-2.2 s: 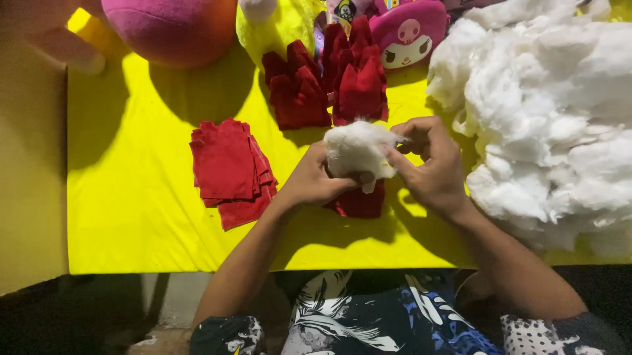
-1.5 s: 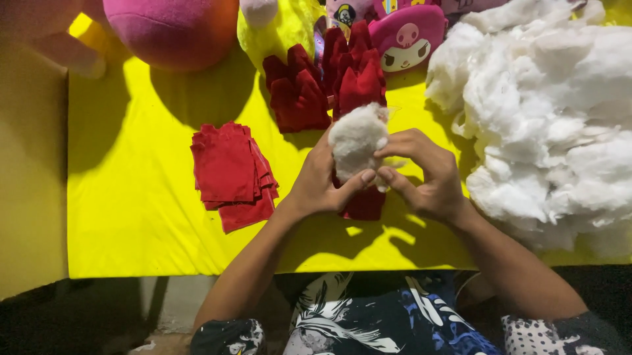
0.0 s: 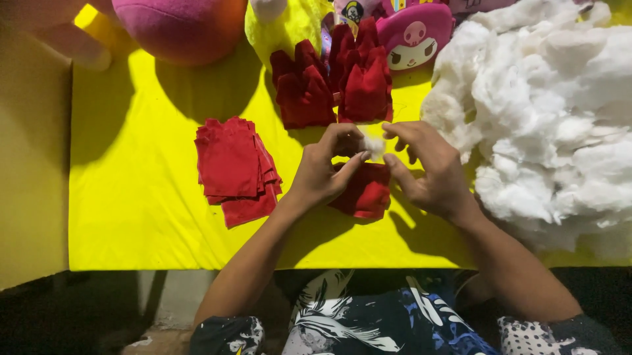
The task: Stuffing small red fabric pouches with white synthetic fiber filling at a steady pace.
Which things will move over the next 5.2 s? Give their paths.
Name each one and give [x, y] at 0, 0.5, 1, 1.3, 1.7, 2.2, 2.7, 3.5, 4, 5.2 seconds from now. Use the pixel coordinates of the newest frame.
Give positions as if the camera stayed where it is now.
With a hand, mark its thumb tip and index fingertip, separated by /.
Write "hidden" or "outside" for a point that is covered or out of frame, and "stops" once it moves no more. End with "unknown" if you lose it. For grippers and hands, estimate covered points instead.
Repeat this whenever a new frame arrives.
red fabric pouch: [362, 191] [362, 191] [362, 191] [362, 191] [362, 191] [360, 183] [359, 162] [358, 159] [356, 164] [359, 187]
small tuft of white fiber: [372, 146] [367, 150] [376, 151] [372, 153] [376, 153] [386, 154] [391, 149] [389, 150] [381, 158] hidden
left hand: [364, 155]/[364, 135] [371, 154]/[370, 149] [363, 164]/[369, 152] [366, 164]/[374, 155] [372, 173]/[369, 156] [369, 189]/[360, 167] [363, 163]/[357, 144] [362, 160]/[359, 138] [367, 163]/[364, 143] [378, 182]/[382, 162]
right hand: [388, 154]/[384, 126] [381, 160]/[373, 146] [383, 153]/[385, 137] [379, 154]/[372, 146] [380, 152]/[377, 141] [380, 158]/[378, 150] [392, 156]/[395, 141] [388, 155]/[389, 140] [378, 164]/[373, 156] [378, 176]/[379, 167]

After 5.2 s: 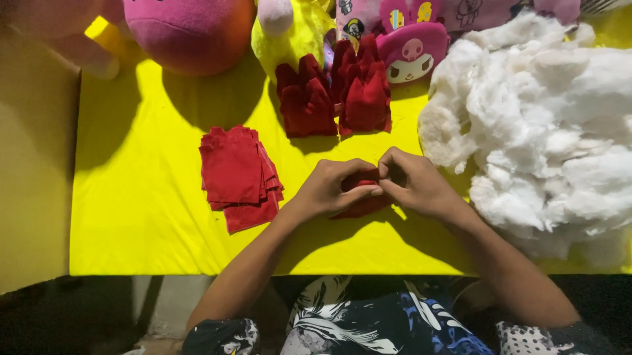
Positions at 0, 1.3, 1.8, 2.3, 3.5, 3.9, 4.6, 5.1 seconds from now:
red fabric pouch: [361, 194] [364, 188] [356, 173] [356, 175] [359, 187] stops
left hand: [379, 190]/[382, 171] [376, 196]/[376, 172] [363, 179]/[366, 157] [366, 175]/[369, 157] [373, 179]/[375, 163] [374, 177]/[370, 163] [379, 182]/[372, 173] [364, 163]/[365, 163]
right hand: [379, 184]/[380, 176] [384, 182]/[383, 179] [380, 176]/[374, 167] [376, 191]/[362, 173] [378, 184]/[370, 175] [374, 189]/[374, 182] [373, 199]/[378, 201] [367, 194]/[359, 183]

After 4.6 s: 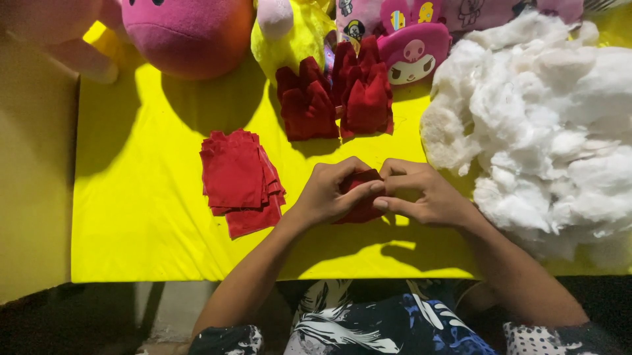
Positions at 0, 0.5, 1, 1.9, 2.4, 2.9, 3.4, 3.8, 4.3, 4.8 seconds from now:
red fabric pouch: [361, 196] [359, 194] [361, 195] [361, 191] [363, 194] [363, 178] [368, 183] [367, 184] [367, 183] [359, 196]
palm-sized clump of white fiber: [445, 134] [445, 134] [445, 134] [445, 134] [445, 134] [445, 134] [445, 134] [445, 134] [425, 129] [374, 159]
left hand: [382, 185]/[375, 176] [367, 166]/[367, 166] [368, 167]/[366, 173] [366, 164]/[367, 176] [371, 167]/[371, 177] [375, 181]/[371, 153] [377, 184]/[375, 172] [377, 180]/[374, 154] [375, 179]/[373, 152] [375, 174]/[373, 137]
right hand: [376, 202]/[381, 204] [370, 197]/[362, 186] [379, 189]/[371, 184] [378, 195]/[369, 191] [376, 203]/[374, 200] [383, 185]/[370, 171] [384, 191]/[371, 179] [401, 149]/[405, 142] [408, 156]/[405, 147] [387, 166]/[390, 146]

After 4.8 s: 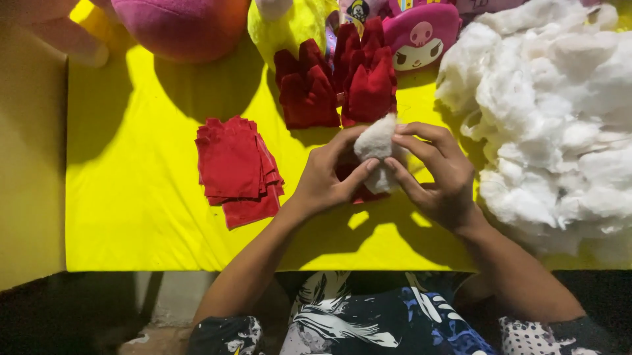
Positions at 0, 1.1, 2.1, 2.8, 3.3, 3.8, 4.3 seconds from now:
palm-sized clump of white fiber: [378, 151] [368, 163] [359, 168] [374, 144] [374, 151] [369, 161] [370, 161]
left hand: [376, 165]/[376, 127] [370, 152]/[371, 139] [356, 140]/[365, 136] [374, 161]/[368, 138] [372, 155]/[365, 142] [350, 159]/[346, 157] [350, 158]/[348, 153]
right hand: [390, 157]/[394, 137] [388, 154]/[386, 157] [394, 167]/[393, 166] [385, 153]/[401, 149] [385, 160]/[384, 159] [406, 151]/[405, 153] [396, 160]/[400, 130]

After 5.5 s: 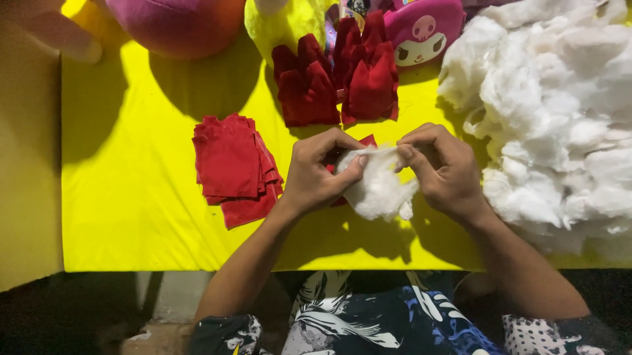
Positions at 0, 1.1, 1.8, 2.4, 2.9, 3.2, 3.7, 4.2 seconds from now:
red fabric pouch: [346, 163] [346, 163] [346, 163] [369, 180] [371, 176] [366, 179] [370, 175] [369, 165]
palm-sized clump of white fiber: [377, 183] [380, 203] [380, 199] [417, 132] [432, 109] [436, 114] stops
small tuft of white fiber: hidden [385, 141] [378, 140] [369, 125] [380, 137] [382, 145] [400, 146] [393, 142]
left hand: [365, 158]/[364, 148] [375, 169]/[382, 158] [373, 160]/[383, 151] [370, 152]/[376, 137] [376, 160]/[383, 152] [381, 169]/[383, 161] [379, 172]/[374, 152] [380, 181]/[368, 148]
right hand: [405, 145]/[401, 145] [404, 159]/[388, 149] [406, 155]/[391, 137] [433, 134]/[425, 127] [423, 137]/[410, 122] [387, 163]/[377, 142] [398, 150]/[406, 149] [402, 147]/[394, 139]

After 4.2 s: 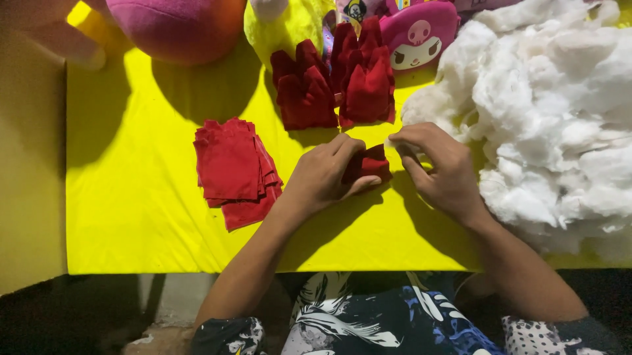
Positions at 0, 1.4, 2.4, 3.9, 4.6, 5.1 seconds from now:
red fabric pouch: [367, 167] [362, 170] [362, 175] [363, 176] [369, 183] [367, 177]
small tuft of white fiber: [390, 143] [391, 166] [397, 173] [387, 169] hidden hidden
left hand: [378, 182]/[366, 150] [369, 178]/[380, 154] [376, 175]/[377, 157] [378, 181]/[384, 155] [378, 191]/[389, 168] [379, 187]/[385, 161]
right hand: [399, 148]/[391, 140] [391, 164]/[386, 159] [390, 179]/[372, 168] [390, 170]/[381, 169] [391, 179]/[389, 167] [394, 171]/[396, 162]

